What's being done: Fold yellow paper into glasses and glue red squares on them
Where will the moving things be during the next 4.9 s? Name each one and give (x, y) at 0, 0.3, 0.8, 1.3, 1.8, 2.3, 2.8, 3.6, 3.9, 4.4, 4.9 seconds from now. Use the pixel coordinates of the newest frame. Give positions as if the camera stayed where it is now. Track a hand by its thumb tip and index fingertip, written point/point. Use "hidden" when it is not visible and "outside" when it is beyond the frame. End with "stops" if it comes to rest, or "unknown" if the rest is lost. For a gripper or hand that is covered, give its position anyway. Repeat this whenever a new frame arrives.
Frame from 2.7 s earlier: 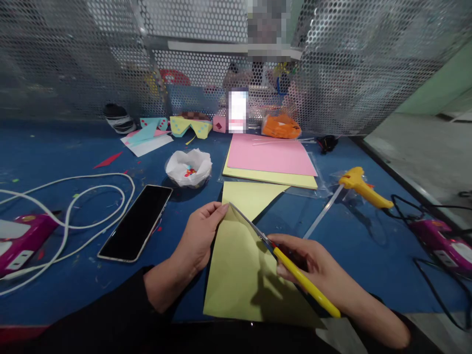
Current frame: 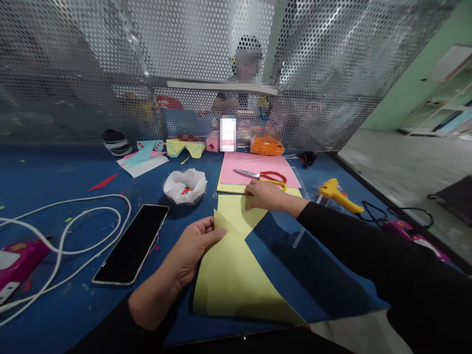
red and yellow handled scissors: (262, 177) (262, 177) (262, 177) (269, 177) (292, 167) (255, 172) stops
large yellow paper triangle: (235, 278) (233, 283) (232, 284) (232, 282) (232, 284) (238, 266) (234, 261) (238, 282) (244, 277) (243, 254) (243, 252)
small yellow paper offcut: (240, 211) (240, 209) (249, 167) (243, 168) stops
left hand: (233, 231)/(231, 223) (234, 233)/(231, 223) (234, 231)/(231, 227) (235, 232)/(230, 226) (232, 231)/(228, 223) (225, 223)/(219, 218) (224, 219)/(218, 215) (205, 288)/(224, 274) (207, 295)/(224, 277) (201, 283)/(205, 281) (200, 283)/(202, 289)
right hand: (247, 209)/(247, 198) (245, 200)/(246, 194) (259, 173)/(261, 168) (270, 187)/(271, 180) (298, 171)/(310, 168) (265, 176)/(268, 172) (239, 246)/(246, 247) (257, 275)/(241, 269) (263, 277)/(245, 266) (262, 263)/(258, 258) (261, 263)/(259, 254)

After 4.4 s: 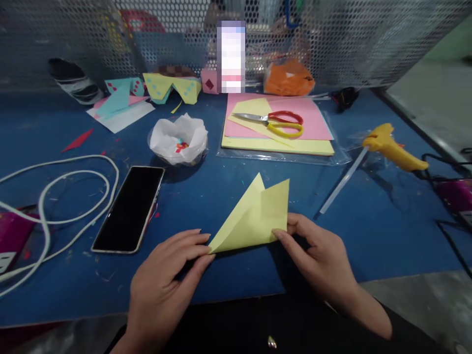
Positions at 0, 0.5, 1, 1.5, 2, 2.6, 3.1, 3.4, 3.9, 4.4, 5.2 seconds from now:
large yellow paper triangle: (256, 221) (255, 219) (252, 219) (250, 220) (250, 220) (250, 220) (249, 217) (251, 213) (252, 212) (252, 214) (252, 210)
left hand: (208, 253)/(213, 250) (207, 252)/(210, 256) (204, 248)/(206, 256) (202, 248)/(204, 260) (203, 249)/(204, 260) (207, 249)/(216, 230) (224, 254)/(243, 235) (238, 237)/(245, 231) (256, 253)/(267, 224) (266, 273)/(268, 229) (260, 271)/(262, 233)
right hand: (280, 231)/(274, 225) (278, 230)/(275, 220) (277, 227)/(279, 213) (278, 226)/(281, 207) (274, 223)/(279, 203) (274, 221)/(275, 201) (272, 220)/(274, 202) (273, 220)/(273, 202) (275, 220)/(273, 202) (290, 226)/(290, 203) (270, 253)/(259, 215)

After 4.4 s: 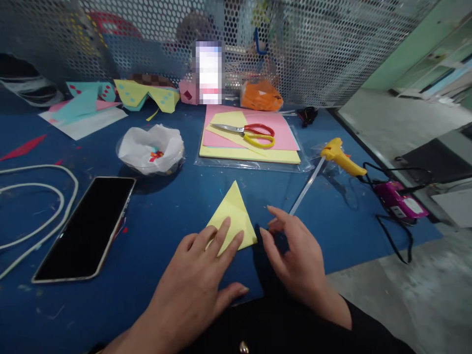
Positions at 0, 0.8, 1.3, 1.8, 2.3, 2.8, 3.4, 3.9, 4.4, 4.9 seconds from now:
large yellow paper triangle: (230, 222) (229, 218) (224, 220) (229, 219) (227, 228) (227, 231) (227, 231) (227, 233) (229, 233) (225, 231)
left hand: (244, 282)/(245, 237) (239, 280)/(239, 241) (242, 283)/(239, 240) (243, 282)/(243, 235) (265, 317)/(246, 247) (206, 267)/(204, 246) (189, 264)/(186, 271) (187, 269)/(184, 279) (180, 290)/(186, 273) (252, 312)/(247, 259)
right hand: (265, 232)/(264, 210) (244, 260)/(234, 224) (227, 230)/(229, 193) (264, 275)/(248, 238) (261, 279)/(247, 243) (264, 266)/(245, 239) (261, 267)/(243, 250) stops

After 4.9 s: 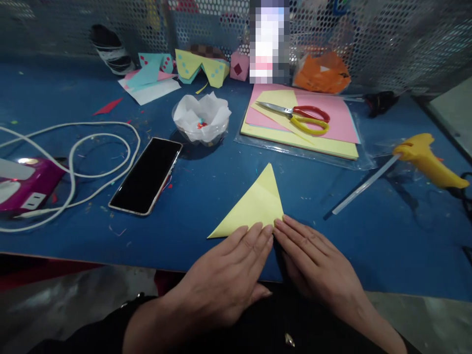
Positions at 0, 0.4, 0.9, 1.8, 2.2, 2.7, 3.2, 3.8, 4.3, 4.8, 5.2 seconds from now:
large yellow paper triangle: (254, 208) (255, 210) (254, 212) (255, 209) (259, 204) (258, 208) (261, 207) (264, 159) (289, 143) (263, 177) (259, 181)
left hand: (271, 288)/(275, 239) (270, 295)/(267, 242) (246, 296)/(240, 245) (242, 285)/(248, 246) (233, 282)/(247, 236) (246, 204)/(241, 186) (276, 175)/(264, 176) (270, 122)/(263, 142) (291, 179)/(282, 187) (271, 129)/(265, 145) (266, 130)/(262, 144)
right hand: (288, 250)/(272, 232) (288, 251)/(271, 232) (287, 253)/(271, 232) (288, 252)/(270, 230) (286, 252)/(269, 229) (287, 253)/(271, 229) (296, 251)/(280, 228) (289, 153)/(284, 156) (321, 142)/(307, 144) (290, 161)/(284, 165) (285, 165)/(281, 172)

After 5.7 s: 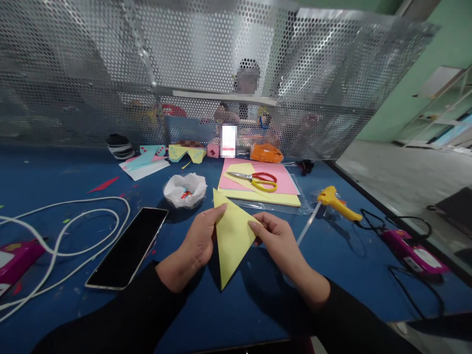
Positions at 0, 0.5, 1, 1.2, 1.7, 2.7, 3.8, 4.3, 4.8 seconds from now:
large yellow paper triangle: (232, 233) (244, 205) (240, 221) (241, 213) (249, 202) (244, 205) (259, 256) (240, 224) (237, 223)
left hand: (232, 205)/(234, 211) (228, 197)/(233, 206) (232, 200)/(247, 217) (241, 212)/(246, 210) (229, 203)/(224, 204) (224, 211)/(247, 200) (263, 221)/(260, 219) (243, 204)/(243, 201) (235, 196)/(236, 201)
right hand: (248, 221)/(247, 226) (266, 209)/(261, 208) (270, 217)/(262, 216) (269, 211)/(265, 197) (264, 210)/(259, 213) (278, 205)/(269, 203) (265, 192)/(255, 191) (256, 183)/(257, 176) (258, 178)/(257, 167)

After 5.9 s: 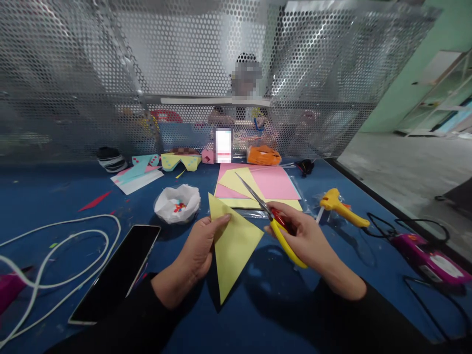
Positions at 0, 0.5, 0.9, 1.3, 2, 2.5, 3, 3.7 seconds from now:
red and yellow handled scissors: (272, 217) (273, 237) (272, 236) (271, 238) (270, 239) stops
large yellow paper triangle: (232, 243) (226, 233) (226, 234) (227, 237) (229, 237) (228, 238) (227, 238) (230, 242)
left hand: (237, 217)/(238, 217) (232, 210)/(230, 209) (232, 210)/(231, 207) (234, 213)/(232, 210) (236, 214)/(236, 212) (229, 206)/(230, 207) (227, 205)/(224, 210) (231, 209)/(229, 209)
right hand: (262, 231)/(262, 209) (264, 251)/(258, 224) (264, 250)/(260, 220) (265, 252)/(259, 225) (264, 253)/(257, 236) (263, 252)/(258, 240) (261, 254)/(256, 230) (261, 252)/(256, 234)

